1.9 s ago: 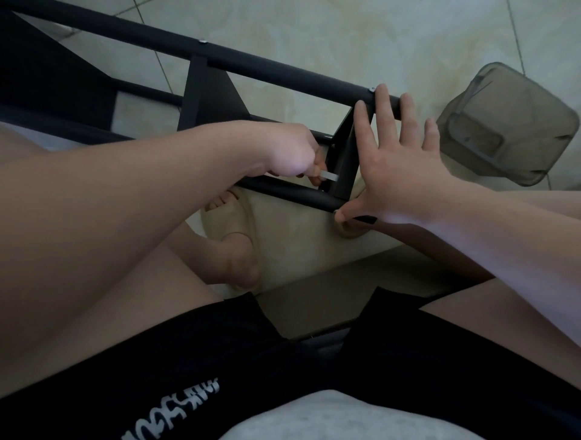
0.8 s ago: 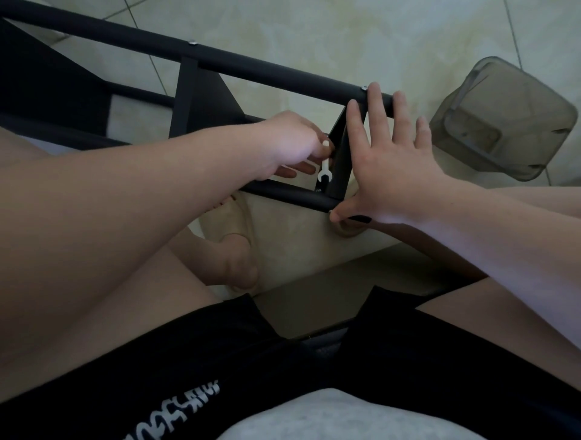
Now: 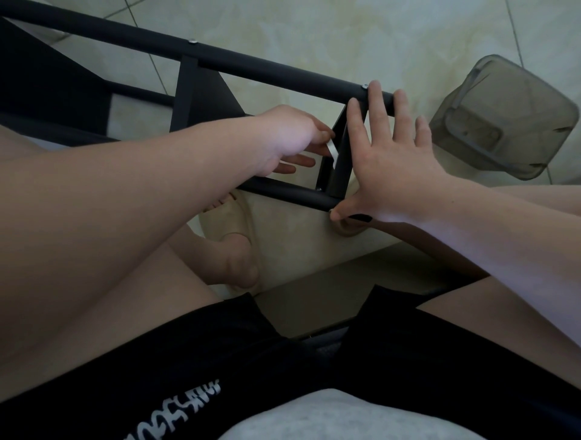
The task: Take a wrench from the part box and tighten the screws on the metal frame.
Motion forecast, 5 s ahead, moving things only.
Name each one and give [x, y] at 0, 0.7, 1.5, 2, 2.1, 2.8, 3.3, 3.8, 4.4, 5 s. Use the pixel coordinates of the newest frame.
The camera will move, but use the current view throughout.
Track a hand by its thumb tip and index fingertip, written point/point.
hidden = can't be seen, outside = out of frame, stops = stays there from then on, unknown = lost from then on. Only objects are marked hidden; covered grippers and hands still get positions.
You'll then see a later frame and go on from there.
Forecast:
small silver wrench: [331, 148] [332, 156] [327, 165] [324, 170] [324, 172] [324, 168] [330, 157] [333, 149] [334, 153] [331, 161]
left hand: [326, 131]/[335, 134] [333, 143]/[332, 150] [320, 153]/[326, 159] [314, 162]/[317, 172] [312, 167]/[316, 173] [304, 169]/[313, 174] [332, 144]/[332, 149] [330, 132]/[338, 139] [331, 138]/[335, 147] [329, 149]/[331, 158]

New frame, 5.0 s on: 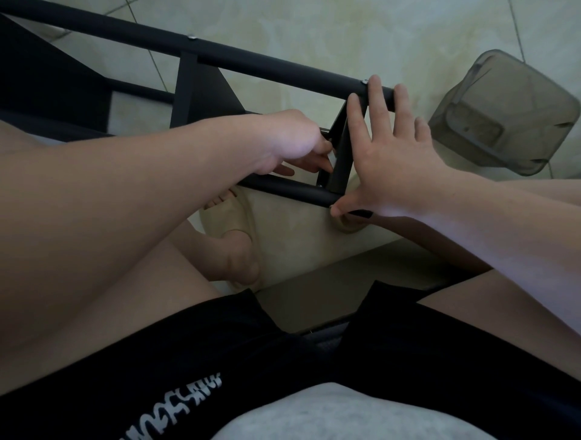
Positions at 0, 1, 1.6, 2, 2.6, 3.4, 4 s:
small silver wrench: [331, 157] [324, 166] [322, 177] [321, 70] [308, 26] [304, 39] [304, 72]
black metal shelf frame: [197, 97] [197, 96] [197, 98] [213, 141] [176, 94] [208, 26] [220, 28]
left hand: [329, 144]/[331, 154] [313, 158]/[319, 168] [310, 178]/[315, 183] [292, 69]/[297, 82] [276, 22]/[288, 20] [284, 42]/[289, 37] [288, 74]/[291, 73]
right hand: [326, 208]/[355, 89] [326, 207]/[354, 90] [326, 208]/[355, 92] [346, 109]/[375, 30] [359, 97]/[375, 77] [358, 74]/[359, 67] [347, 104]/[354, 83]

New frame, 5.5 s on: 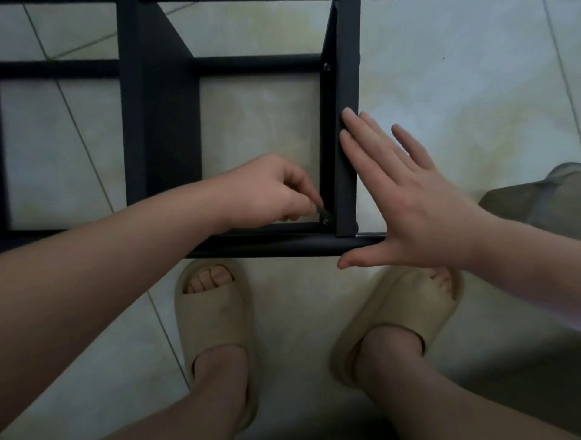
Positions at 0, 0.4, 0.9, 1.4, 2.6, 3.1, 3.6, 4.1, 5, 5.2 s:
small silver wrench: [323, 213] [331, 185] [332, 179] [332, 179] [327, 198] [322, 207] [322, 218] [323, 200] [330, 177] [330, 179]
left hand: [312, 210]/[321, 210] [327, 179]/[331, 181] [332, 171]/[335, 171] [331, 169]/[336, 171] [319, 188]/[324, 194] [305, 204]/[310, 210] [305, 225]/[308, 231] [309, 189]/[317, 189] [325, 165]/[333, 172] [323, 167]/[334, 175]

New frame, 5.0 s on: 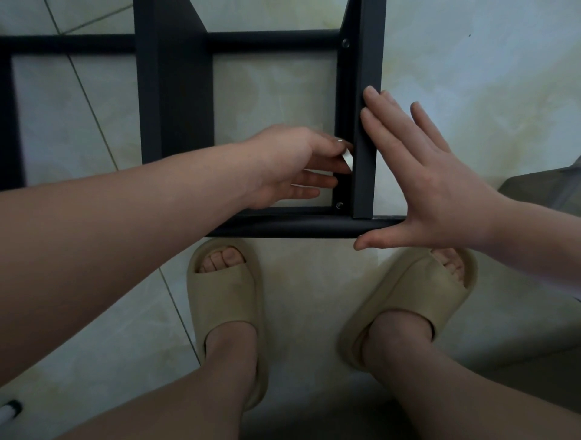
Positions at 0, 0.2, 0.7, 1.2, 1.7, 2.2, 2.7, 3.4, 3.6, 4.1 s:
small silver wrench: [348, 158] [347, 160] [347, 173] [346, 172] [345, 176] [339, 187] [339, 198] [342, 181] [341, 175] [344, 166]
left hand: [343, 146]/[350, 153] [340, 148]/[352, 156] [341, 159]/[350, 167] [339, 161]/[346, 172] [336, 163]/[344, 176] [324, 181]/[334, 191] [325, 204]/[333, 211] [342, 167]/[348, 169] [341, 161]/[347, 160] [334, 148]/[341, 151]

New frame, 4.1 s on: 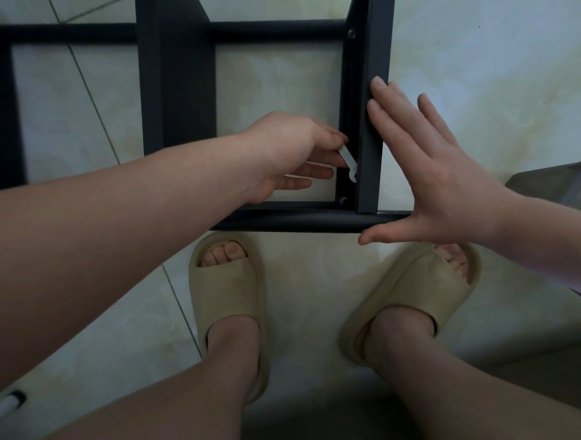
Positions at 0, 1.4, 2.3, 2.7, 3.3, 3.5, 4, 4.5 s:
small silver wrench: [349, 160] [351, 166] [341, 183] [338, 190] [338, 187] [318, 149] outside outside
black metal shelf frame: [179, 89] [179, 89] [178, 89] [179, 89] [179, 90] [172, 88] [175, 98] [152, 138]
left hand: [339, 141]/[346, 144] [349, 156]/[355, 164] [323, 179]/[329, 183] [321, 193]/[325, 199] [316, 196]/[323, 200] [292, 149]/[302, 162] outside outside
right hand: [353, 229]/[376, 102] [353, 229]/[376, 102] [353, 227]/[376, 102] [352, 228]/[375, 102] [354, 234]/[372, 106] [372, 187]/[399, 61] outside [391, 12]/outside

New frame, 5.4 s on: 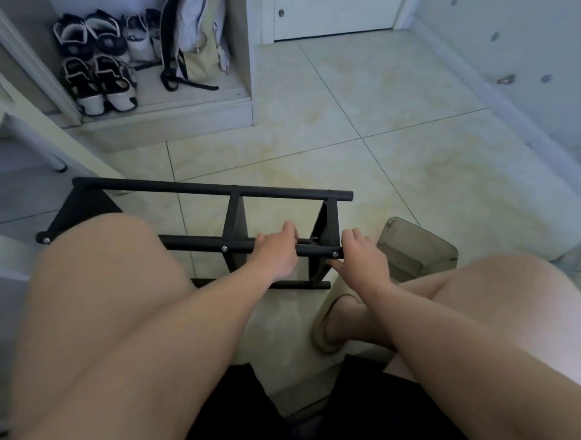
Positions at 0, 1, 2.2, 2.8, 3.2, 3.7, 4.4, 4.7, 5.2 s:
small silver wrench: [307, 240] [311, 245] [326, 243] [327, 236] [327, 241] [327, 244] [324, 248] [323, 250] [324, 255]
black metal shelf frame: [235, 236] [240, 227] [246, 220] stops
left hand: [285, 242]/[293, 240] [294, 244]/[302, 250] [327, 234]/[326, 234] [323, 230]/[327, 231] [326, 233]/[323, 238] [325, 239]/[325, 244] [318, 245]/[318, 250] [314, 249]/[319, 250] [313, 257]/[319, 257]
right hand: [331, 259]/[345, 247] [331, 278]/[327, 215] [330, 276]/[332, 205] stops

